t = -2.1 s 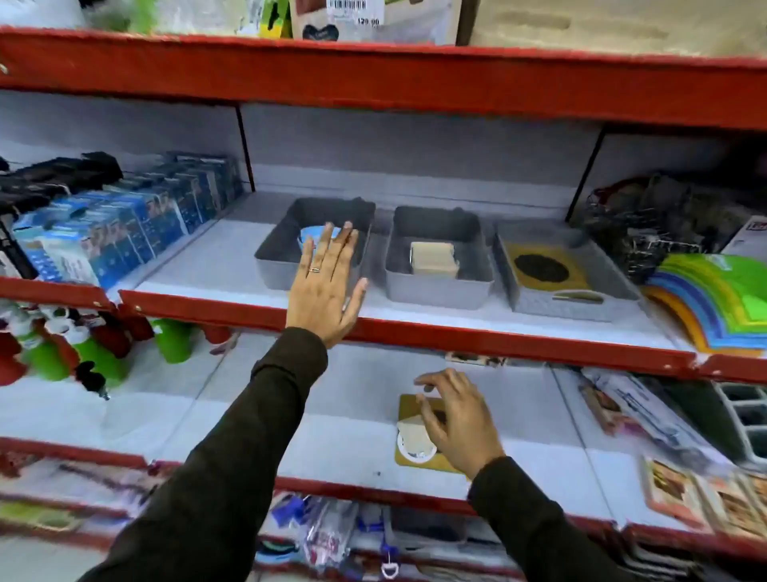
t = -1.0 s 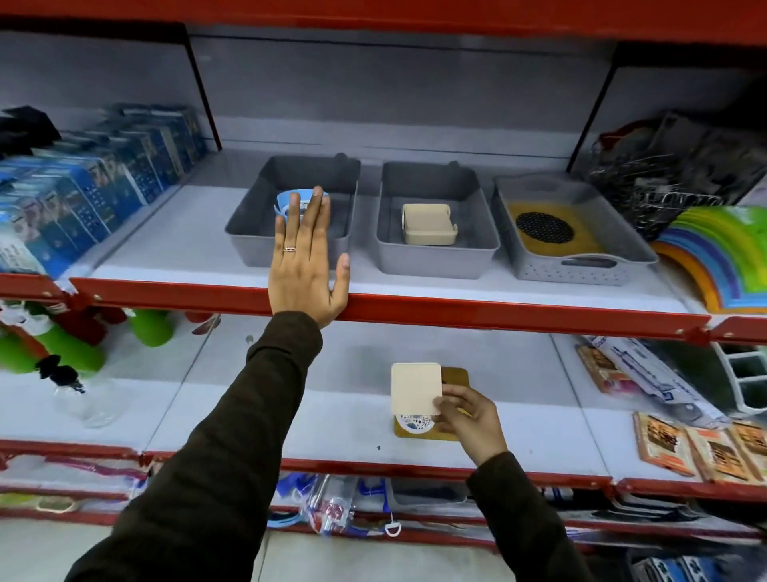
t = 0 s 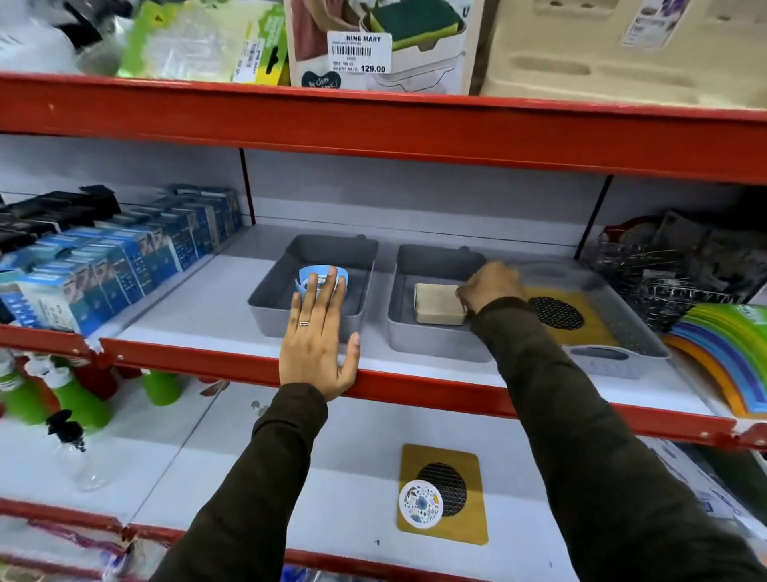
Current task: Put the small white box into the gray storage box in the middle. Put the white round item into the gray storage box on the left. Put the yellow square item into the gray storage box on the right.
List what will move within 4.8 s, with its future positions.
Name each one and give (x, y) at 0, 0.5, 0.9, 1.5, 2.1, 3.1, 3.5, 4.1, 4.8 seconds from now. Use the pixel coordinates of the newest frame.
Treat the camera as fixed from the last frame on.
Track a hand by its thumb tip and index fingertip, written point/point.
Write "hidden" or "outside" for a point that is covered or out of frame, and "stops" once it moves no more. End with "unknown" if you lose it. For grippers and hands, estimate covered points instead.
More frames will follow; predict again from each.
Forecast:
white round patterned coaster: (421, 504) (418, 504) (422, 505) (414, 469) (389, 274) (323, 282) stops
yellow square mat with black mesh circle: (442, 493) (442, 493) (442, 493) (442, 493) (442, 493) (442, 493) (442, 490) (449, 506) (504, 419)
left hand: (355, 331)/(333, 281) (353, 331)/(331, 280) (353, 331)/(330, 282) (355, 332)/(331, 280) (352, 329)/(320, 278) (374, 385)/(378, 340) (407, 492)/(399, 469) (401, 528)/(402, 515) (434, 456)/(434, 433)
right hand: (459, 290)/(470, 286) (415, 494)/(432, 486) (417, 525)/(439, 491) (435, 482)/(439, 468) (411, 283)/(415, 273) (447, 366)/(441, 363) (476, 516)/(487, 509) (492, 570)/(499, 544) (576, 503)/(585, 462)

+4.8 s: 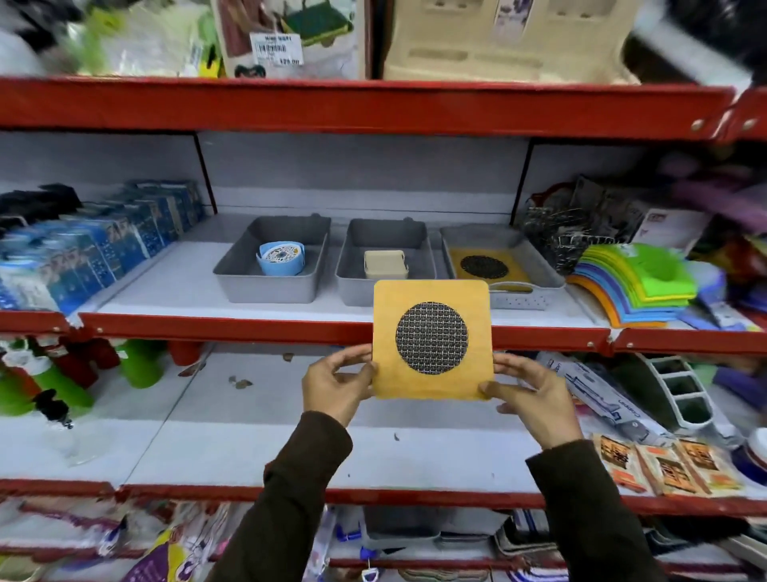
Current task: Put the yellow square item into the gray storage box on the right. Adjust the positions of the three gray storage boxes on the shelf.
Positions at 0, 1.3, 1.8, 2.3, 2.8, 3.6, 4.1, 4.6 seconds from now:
yellow square mat with black mesh circle: (431, 338) (478, 266) (493, 270) stops
left hand: (374, 367)/(374, 350) (397, 244)/(410, 229) (265, 255)/(270, 243) (267, 255)/(274, 248) (264, 236)/(280, 250) (379, 259)/(375, 253) (388, 239)/(376, 234) (482, 279)/(471, 273)
right hand: (483, 389)/(489, 360) (480, 243)/(478, 242) (306, 241)/(289, 235) (292, 247)/(288, 236) (281, 233)/(279, 231) (400, 256)/(399, 256) (419, 235)/(414, 229) (509, 279)/(501, 268)

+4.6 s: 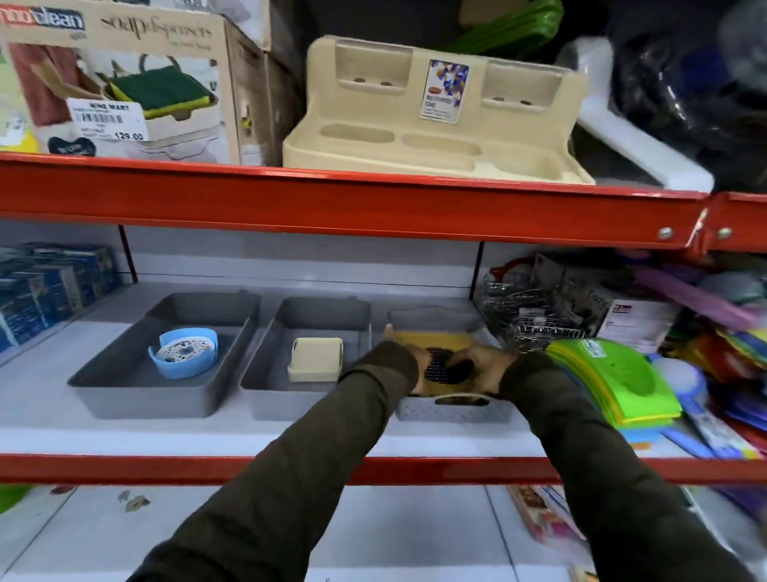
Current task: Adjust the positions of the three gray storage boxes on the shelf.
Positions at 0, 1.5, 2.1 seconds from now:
yellow square mat with black mesh circle: (443, 364) (433, 390) (433, 390)
gray storage box: (309, 358) (316, 383) (307, 389)
gray perforated storage box with handles: (448, 366) (447, 397) (432, 416)
left hand: (428, 387)/(416, 375) (362, 456)/(359, 434) (163, 447)/(179, 395)
right hand: (460, 384)/(452, 367) (427, 441)/(407, 433) (297, 466)/(280, 434)

